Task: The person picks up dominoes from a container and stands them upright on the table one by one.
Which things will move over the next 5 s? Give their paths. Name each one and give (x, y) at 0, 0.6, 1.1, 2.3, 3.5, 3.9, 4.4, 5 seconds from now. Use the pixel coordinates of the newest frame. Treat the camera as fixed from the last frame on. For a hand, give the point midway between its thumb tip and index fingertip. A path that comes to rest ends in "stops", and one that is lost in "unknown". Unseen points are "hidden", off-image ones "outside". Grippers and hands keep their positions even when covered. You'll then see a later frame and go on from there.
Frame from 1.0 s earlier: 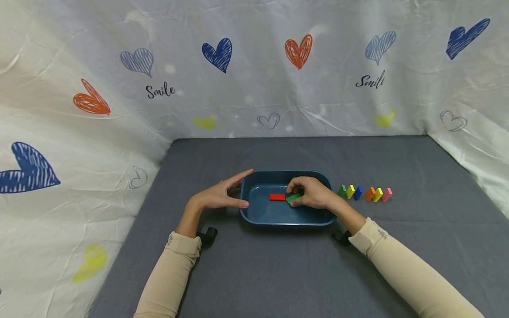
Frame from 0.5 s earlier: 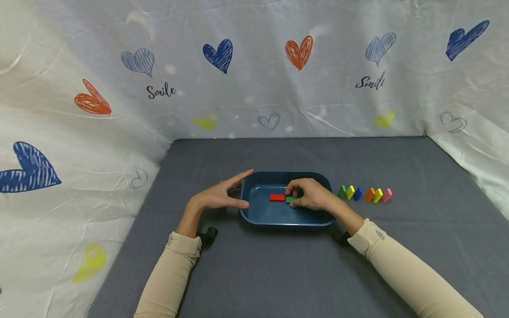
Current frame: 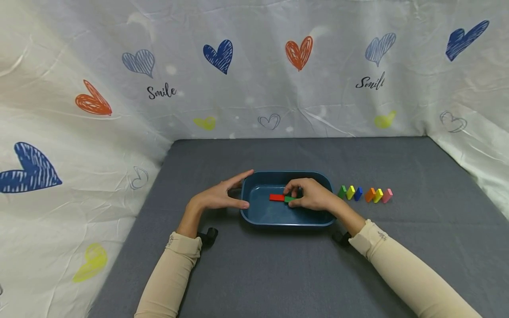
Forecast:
green domino: (291, 200) (289, 195) (303, 186) (398, 189) (398, 196) stops
right hand: (285, 201) (284, 197) (299, 187) (396, 187) (395, 196) (395, 195) (400, 186) (339, 174)

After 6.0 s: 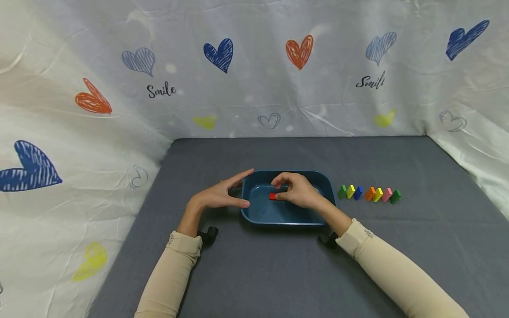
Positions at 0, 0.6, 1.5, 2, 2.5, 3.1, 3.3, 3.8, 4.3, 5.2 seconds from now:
red domino: (276, 197) (277, 196) (277, 195) (277, 191) (293, 180) (337, 174) (356, 176) (409, 180) (412, 192) (404, 196)
right hand: (272, 192) (273, 197) (271, 194) (273, 193) (289, 181) (334, 173) (354, 175) (407, 178) (412, 191) (404, 195)

